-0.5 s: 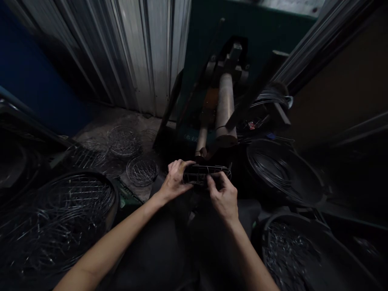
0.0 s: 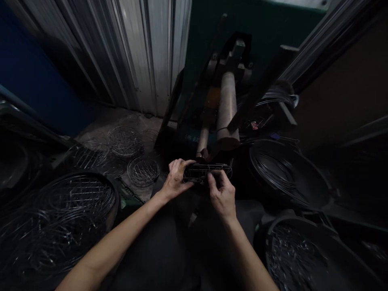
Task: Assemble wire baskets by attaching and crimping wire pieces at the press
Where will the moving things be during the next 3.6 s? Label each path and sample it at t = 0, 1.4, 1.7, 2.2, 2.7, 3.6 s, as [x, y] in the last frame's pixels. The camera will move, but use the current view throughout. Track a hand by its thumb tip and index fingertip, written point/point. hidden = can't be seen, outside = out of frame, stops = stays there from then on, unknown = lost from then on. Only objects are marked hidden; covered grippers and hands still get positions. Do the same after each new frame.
round wire basket: [206, 173] [206, 171] [218, 214] [212, 214] [203, 210] [212, 190]
left hand: [191, 180]/[194, 163] [190, 178]/[192, 160] [205, 212]/[213, 186] [192, 213]/[191, 184] [190, 206]/[188, 183] [195, 196]/[201, 177]
right hand: [209, 174]/[208, 176] [243, 197]/[242, 191] [276, 268]/[282, 271] [297, 286]/[282, 272] [276, 275]/[265, 261] [227, 207]/[221, 200]

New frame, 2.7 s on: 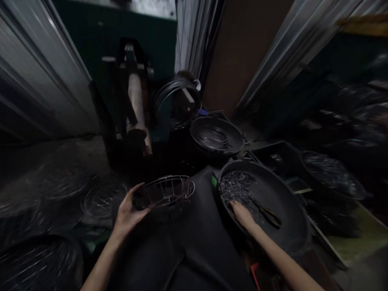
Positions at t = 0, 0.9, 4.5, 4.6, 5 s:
round wire basket: [166, 196] [164, 177] hidden [172, 178] [163, 178]
small bent wire piece: hidden hidden hidden [198, 185] [162, 174]
left hand: [153, 200]/[144, 182] [153, 189]/[150, 171] unknown
right hand: [236, 207]/[229, 203] [168, 182]/[169, 180] [206, 192]/[204, 196] [200, 188]/[199, 192] [162, 176]/[165, 179]

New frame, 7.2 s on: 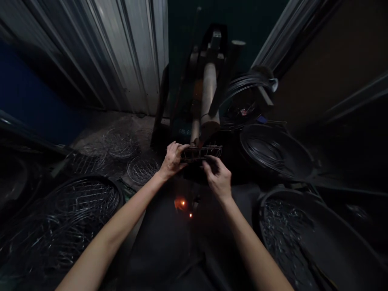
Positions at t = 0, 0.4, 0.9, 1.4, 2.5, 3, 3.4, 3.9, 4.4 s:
round wire basket: [201, 153] [213, 193] [208, 197] [216, 186] [203, 165] [201, 158] [201, 156] [199, 154] [216, 195]
small bent wire piece: hidden hidden hidden [295, 235] [202, 162] [200, 155] [200, 153] hidden hidden
left hand: [187, 161]/[189, 147] [205, 192]/[209, 172] [193, 199]/[191, 175] [201, 189]/[199, 169] [188, 172]/[191, 157] [188, 165]/[190, 151] [187, 162]/[190, 149] [187, 162]/[189, 149] [201, 202]/[208, 173]

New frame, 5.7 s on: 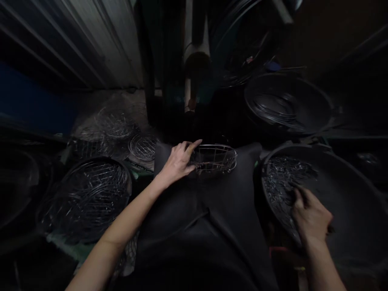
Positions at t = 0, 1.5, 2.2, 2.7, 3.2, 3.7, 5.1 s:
round wire basket: [212, 159] [196, 128] [192, 120] [189, 117] [194, 125] [202, 165] [197, 153]
small bent wire piece: [295, 187] [195, 123] [192, 114] [191, 113] hidden hidden hidden
left hand: [195, 164]/[199, 140] [184, 140]/[185, 121] [181, 133]/[182, 114] [179, 130]/[181, 112] [179, 135]/[181, 115] [194, 174]/[190, 140] [189, 162]/[190, 140]
right hand: [292, 190]/[289, 183] [196, 125]/[197, 130] [192, 117]/[194, 121] [192, 115]/[193, 120] [249, 141]/[252, 138] [250, 179]/[251, 175] [230, 169]/[233, 171]

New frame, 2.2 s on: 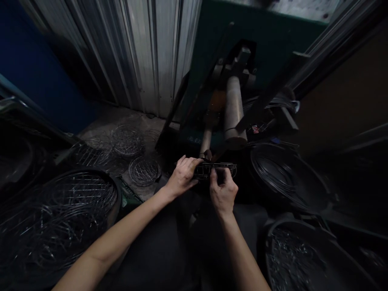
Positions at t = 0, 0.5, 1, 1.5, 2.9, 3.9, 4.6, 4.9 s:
round wire basket: [211, 171] [209, 166] [212, 176] [211, 221] [211, 207] [209, 184] [208, 182] [206, 176]
small bent wire piece: hidden hidden hidden hidden [249, 241] [213, 187] [212, 178] [211, 174]
left hand: [196, 178]/[204, 162] [194, 173]/[203, 159] [195, 179]/[202, 163] [201, 229]/[204, 189] [199, 215]/[206, 191] [195, 190]/[202, 172] [193, 186]/[202, 171] [192, 180]/[201, 167]
right hand: [213, 169]/[213, 172] [213, 168]/[212, 171] [264, 212]/[265, 208] [254, 252]/[254, 245] [246, 242]/[246, 244] [213, 191]/[214, 197] [213, 181]/[210, 184] [211, 178]/[209, 180]

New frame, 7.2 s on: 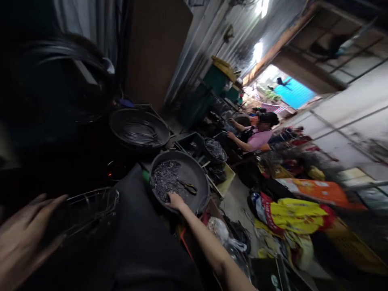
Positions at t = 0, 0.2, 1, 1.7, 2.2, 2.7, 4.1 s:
round wire basket: [65, 224] [74, 226] [60, 247] [14, 236] outside outside outside
small bent wire piece: hidden hidden [148, 200] [25, 220] outside outside outside
right hand: [167, 193]/[170, 191] [167, 198]/[170, 195] [146, 204]/[152, 199] [23, 231]/[40, 227] outside/[19, 219] outside/[15, 215] outside/[11, 204]

